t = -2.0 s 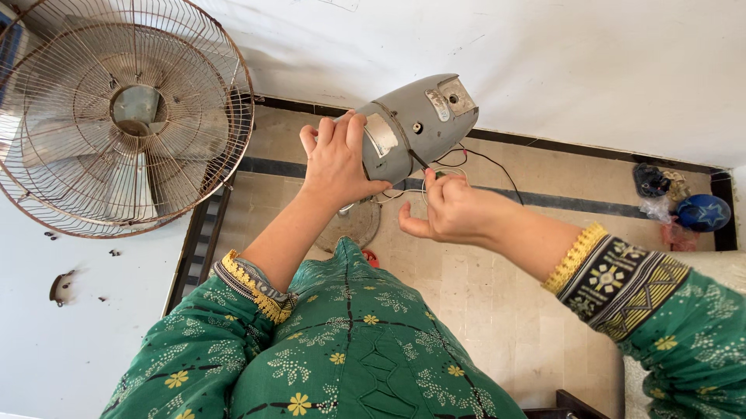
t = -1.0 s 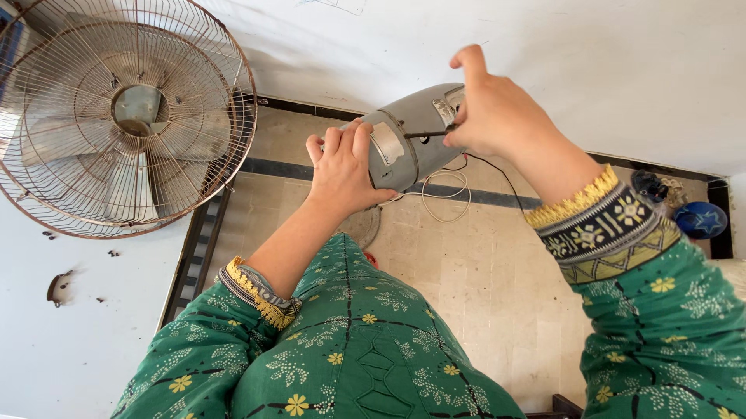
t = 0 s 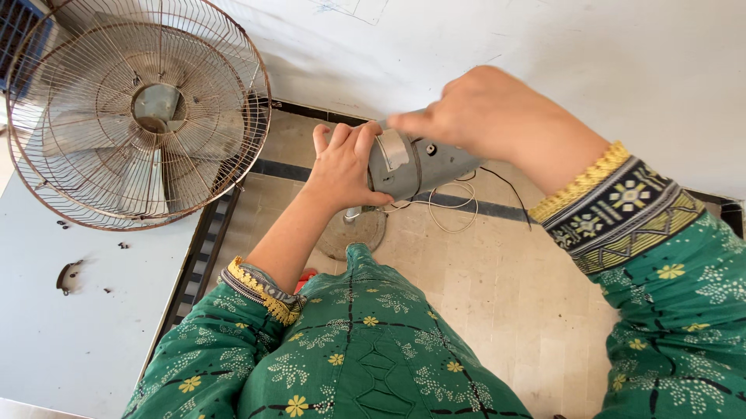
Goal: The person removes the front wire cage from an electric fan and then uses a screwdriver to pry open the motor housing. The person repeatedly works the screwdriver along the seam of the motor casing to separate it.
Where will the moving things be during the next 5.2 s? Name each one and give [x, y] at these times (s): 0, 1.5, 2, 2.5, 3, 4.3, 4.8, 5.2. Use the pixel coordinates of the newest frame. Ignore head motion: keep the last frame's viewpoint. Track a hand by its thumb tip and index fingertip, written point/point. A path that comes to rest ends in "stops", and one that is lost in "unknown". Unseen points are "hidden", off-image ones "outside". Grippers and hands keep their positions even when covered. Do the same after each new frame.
gray fan motor housing: [415, 159] [358, 199] [362, 204] [364, 205] stops
green-handled screwdriver: hidden [443, 202] [450, 204] [440, 208] [442, 196] [422, 202] [419, 201] [417, 197]
left hand: [387, 206]/[378, 128] [375, 246]/[318, 165] [381, 252]/[332, 171] [380, 255]/[336, 171] [383, 255]/[337, 172] stops
right hand: [450, 121]/[397, 117] [450, 215]/[453, 166] [453, 200]/[456, 165] [461, 216]/[409, 206] [443, 206]/[448, 144] [452, 208]/[387, 216] [434, 217]/[415, 221] [443, 202]/[413, 210]

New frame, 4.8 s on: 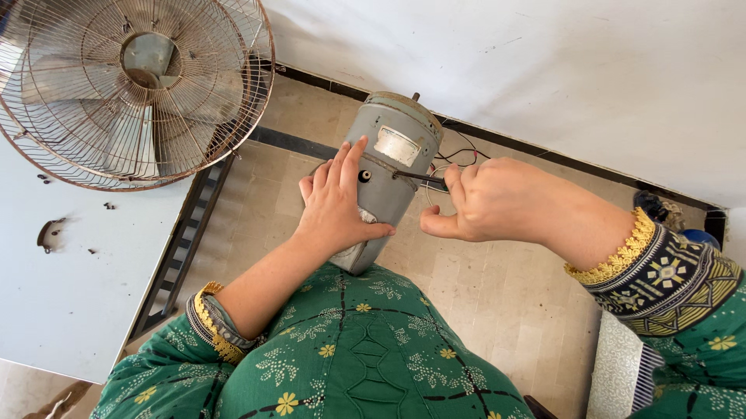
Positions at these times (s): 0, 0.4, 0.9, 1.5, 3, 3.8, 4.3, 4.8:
gray fan motor housing: [384, 180] [383, 180] [381, 184] [404, 189] [430, 163] [420, 124] [425, 125] [430, 124]
green-handled screwdriver: [443, 182] [441, 177] [449, 190] [471, 167] [479, 90] [453, 210] [433, 218] [429, 218]
left hand: [391, 237]/[358, 139] [391, 236]/[355, 139] [385, 227]/[335, 138] [412, 241]/[360, 173] [385, 198]/[409, 142] [382, 172]/[397, 120] [382, 170]/[403, 115] [383, 175]/[416, 105]
right hand: [457, 200]/[437, 202] [468, 186]/[436, 190] [453, 200]/[480, 171] [474, 178]/[505, 139] [485, 101]/[520, 94] [455, 218]/[490, 220] [430, 226]/[452, 230] [424, 227]/[444, 234]

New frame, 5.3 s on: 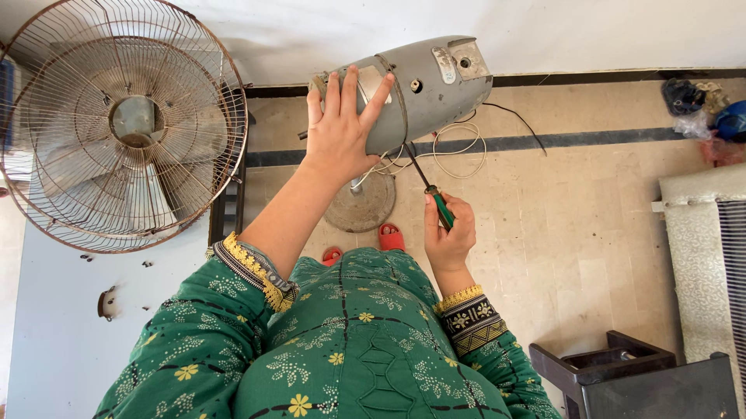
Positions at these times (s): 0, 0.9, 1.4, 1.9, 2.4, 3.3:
gray fan motor housing: [403, 94] [407, 92] [407, 86] [403, 86] [406, 91] [380, 178]
green-handled screwdriver: [430, 190] [438, 184] [426, 184] [434, 177] [444, 185] [495, 167]
left hand: [376, 163]/[389, 76] [379, 160]/[391, 74] [378, 159]/[395, 75] [376, 159]/[397, 79] [375, 166]/[391, 79] [339, 118]/[398, 121]
right hand: [428, 200]/[449, 202] [435, 196]/[456, 197] [420, 196]/[424, 203] [435, 197]/[439, 202] [452, 193]/[471, 187] [483, 183]/[484, 173]

